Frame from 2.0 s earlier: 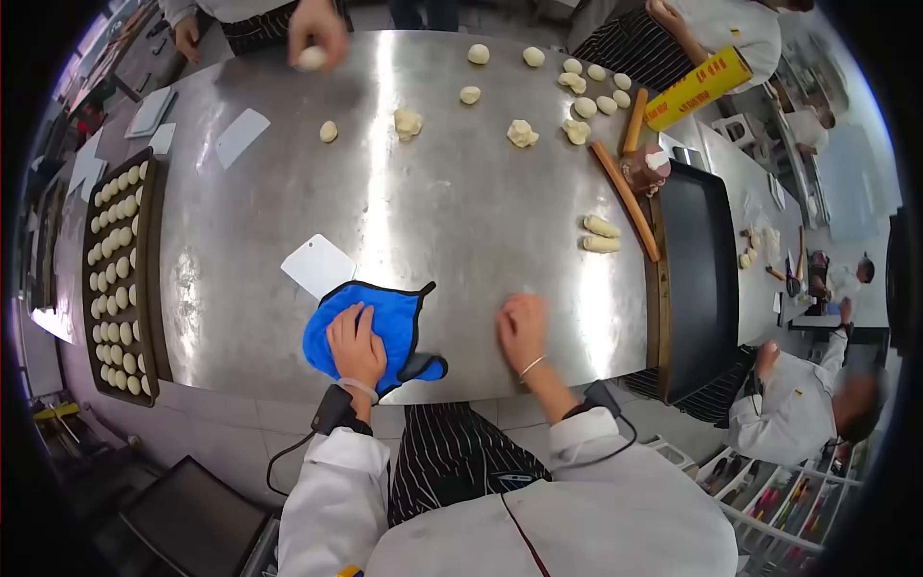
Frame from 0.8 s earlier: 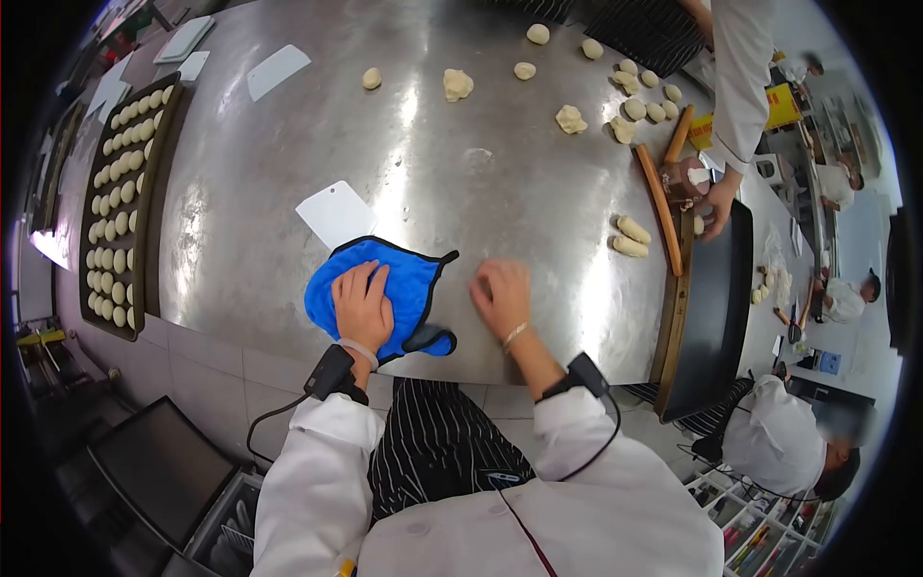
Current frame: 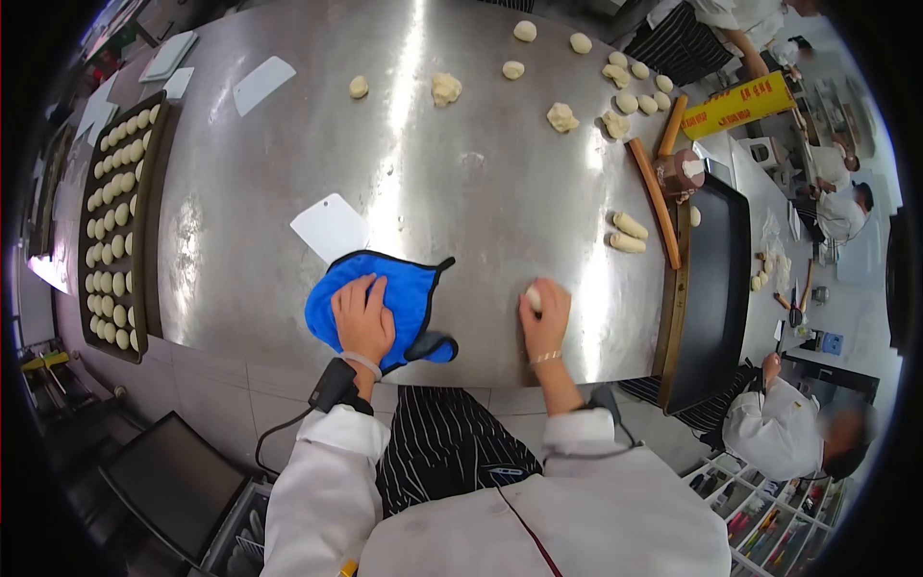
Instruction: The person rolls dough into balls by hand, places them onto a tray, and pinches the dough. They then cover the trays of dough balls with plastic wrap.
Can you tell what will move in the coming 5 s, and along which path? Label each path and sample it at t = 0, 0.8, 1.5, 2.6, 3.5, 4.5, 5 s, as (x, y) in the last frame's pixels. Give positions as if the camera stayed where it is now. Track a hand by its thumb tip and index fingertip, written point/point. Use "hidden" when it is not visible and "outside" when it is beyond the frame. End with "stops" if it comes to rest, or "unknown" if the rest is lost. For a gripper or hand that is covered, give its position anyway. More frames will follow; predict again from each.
smooth round dough ball: (535, 297) (497, 306) (551, 282) (618, 384) (548, 375) (566, 383) (554, 376)
left hand: (380, 307)/(382, 279) (382, 307)/(383, 279) (407, 302)/(400, 269) (621, 389)/(652, 321) (549, 390)/(569, 322) (577, 406)/(583, 337) (558, 403)/(567, 352)
right hand: (512, 298)/(518, 289) (490, 303)/(496, 291) (533, 298)/(553, 269) (627, 433)/(678, 392) (594, 396)/(602, 386) (616, 411)/(630, 398) (623, 403)/(631, 388)

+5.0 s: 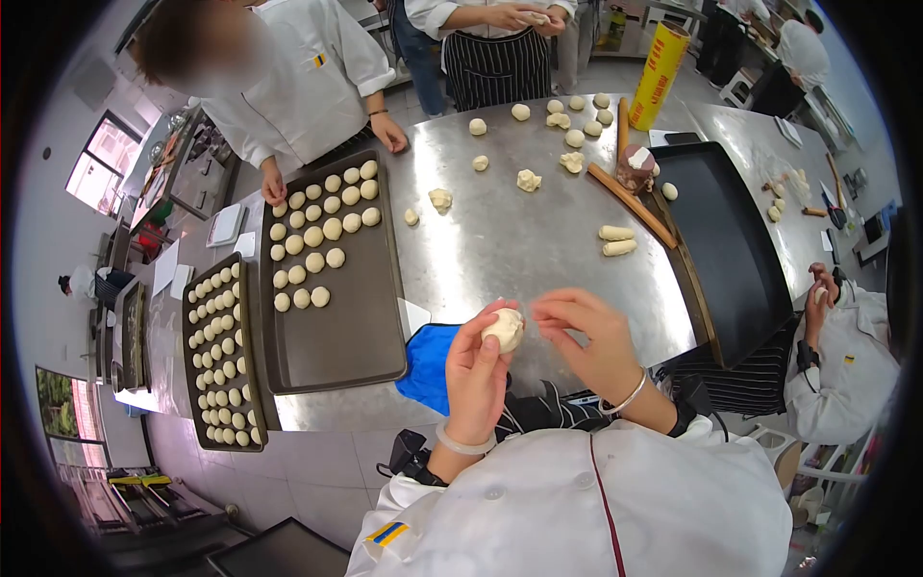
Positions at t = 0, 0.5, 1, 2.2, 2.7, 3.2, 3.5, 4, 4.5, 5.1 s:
smooth round dough ball: (502, 330) (500, 332) (480, 327) (343, 289) stops
smooth round dough ball: (669, 190) (669, 190) (669, 190) (669, 190) (669, 190) (669, 190) (669, 190) (669, 190) (692, 184) (350, 259)
left hand: (499, 339)/(499, 313) (514, 348)/(501, 319) (466, 329)/(470, 300) (349, 290)/(337, 281) (350, 292)/(339, 277) (341, 306)/(338, 286) (346, 290)/(337, 261) (717, 181)/(733, 158) (499, 278)/(502, 249) (302, 391)/(305, 383)
right hand: (542, 329)/(538, 317) (531, 336)/(532, 325) (505, 335)/(494, 308) (496, 298)/(489, 281) (494, 303)/(489, 289) (504, 304)/(504, 297) (571, 278)/(571, 277) (664, 199)/(672, 182) (684, 180)/(686, 173) (352, 271)/(341, 256)

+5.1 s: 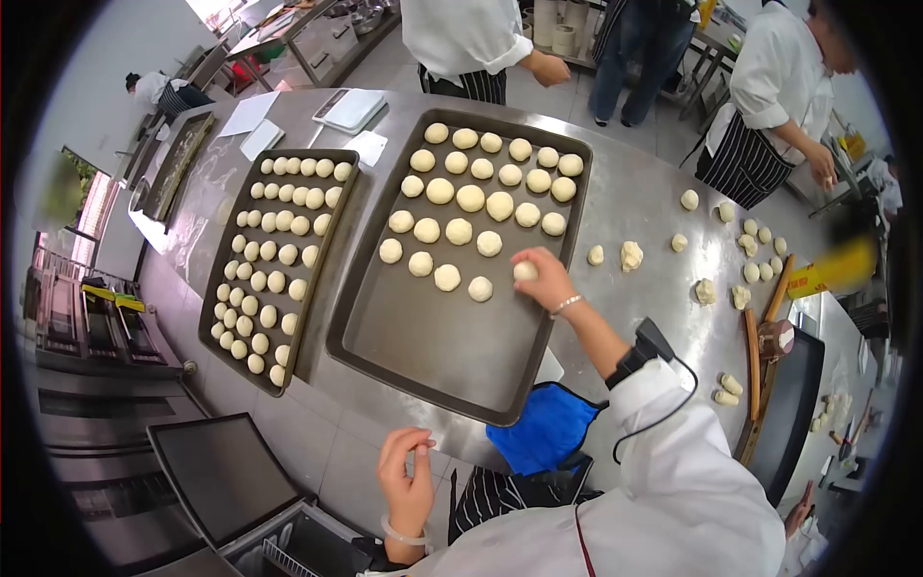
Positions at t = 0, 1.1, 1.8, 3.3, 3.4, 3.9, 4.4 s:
smooth round dough ball: (525, 273) (523, 251) stops
smooth round dough ball: hidden hidden (785, 346) (548, 255) stops
lumpy piece of dough: (630, 255) (630, 255) (630, 255) (630, 255) (630, 255) (651, 285) (643, 457)
left hand: (425, 445)/(431, 435) (567, 426)/(566, 410) (629, 460)/(632, 452) (413, 427)/(419, 422) (415, 427)/(422, 421) (482, 429)/(488, 424) (669, 418)/(684, 421)
right hand: (520, 287)/(517, 263) (796, 361)/(791, 368) (788, 345)/(791, 336) (553, 258)/(551, 246) (594, 256)/(591, 247) (644, 284)/(651, 281) (643, 469)/(649, 458)

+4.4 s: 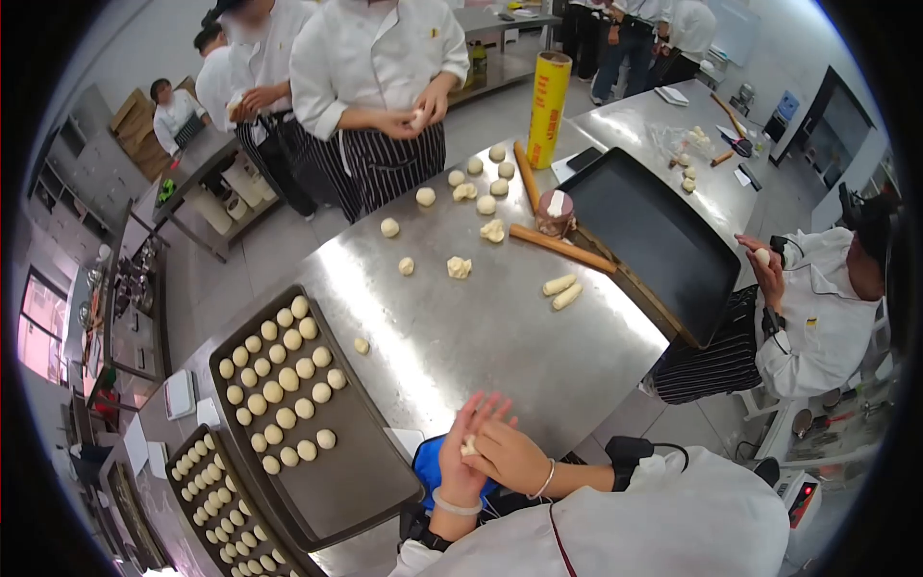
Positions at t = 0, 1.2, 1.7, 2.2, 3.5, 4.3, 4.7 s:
lumpy piece of dough: (470, 447) (526, 480) (468, 507) hidden (495, 484) (551, 509) (518, 480)
left hand: (447, 413)/(481, 391) (519, 489)/(530, 454) (432, 508)/(423, 471) (517, 510)/(514, 481) (472, 462)/(487, 441) (533, 495)/(583, 460) (491, 483)/(521, 449)
right hand: (466, 460)/(471, 445) (531, 488)/(537, 470) (475, 526)/(471, 515) (486, 497)/(475, 484) (526, 516)/(514, 510) (483, 553)/(469, 547) (523, 499)/(510, 497)

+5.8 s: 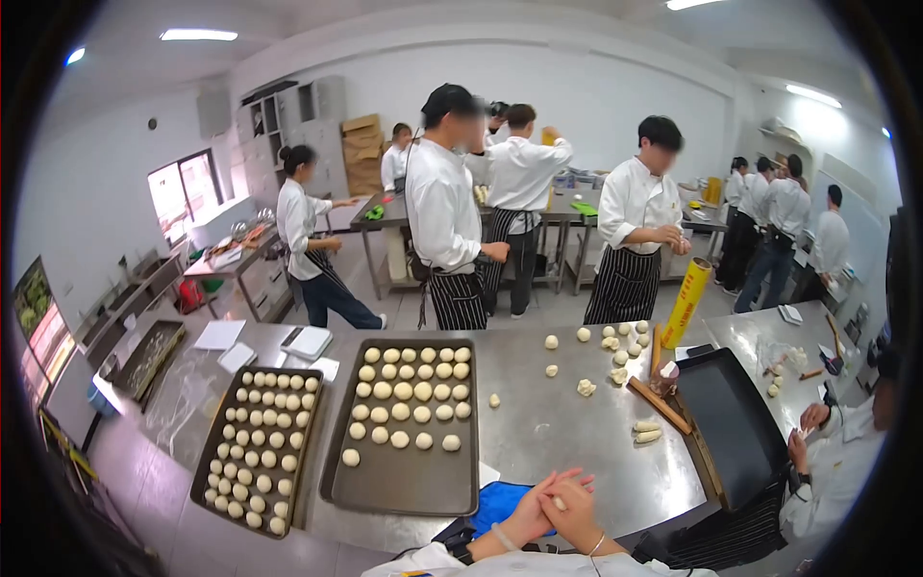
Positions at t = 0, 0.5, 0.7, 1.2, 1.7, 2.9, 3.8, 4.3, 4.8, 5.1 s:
lumpy piece of dough: (560, 502) (508, 490) (489, 484) (483, 507) (492, 503) hidden (591, 478) (566, 474) (554, 452) (550, 468)
left hand: (554, 466)/(584, 467) (482, 467)/(523, 460) (453, 464)/(480, 459) (354, 463)/(356, 446) (358, 456)/(354, 445) (565, 472)/(587, 467) (533, 505)/(535, 494) stops
right hand: (542, 496)/(549, 491) (478, 497)/(479, 490) (478, 483)/(479, 479) (484, 486)/(479, 494) (496, 486)/(489, 493) (563, 486)/(567, 466) (583, 485)/(586, 479) (561, 478)/(562, 470) (547, 466)/(546, 458) (544, 468)/(547, 462)

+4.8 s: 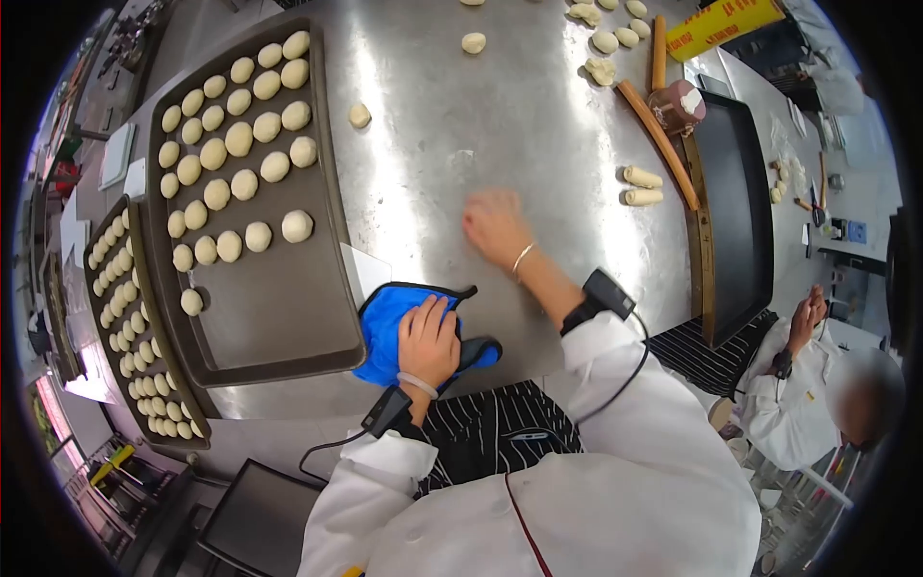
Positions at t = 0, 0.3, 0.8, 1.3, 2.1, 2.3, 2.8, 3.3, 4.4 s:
lumpy piece of dough: (486, 216) (481, 250) (509, 208) (516, 254) (483, 238) (528, 216) (478, 257) (513, 188) (526, 219)
right hand: (475, 244)/(473, 230) (470, 250)/(474, 237) (500, 212)/(499, 204) (495, 244)/(502, 242) (469, 248)/(470, 240) (498, 217)/(500, 213) (464, 256)/(469, 251) (493, 202)/(493, 193) (503, 221)/(506, 216)

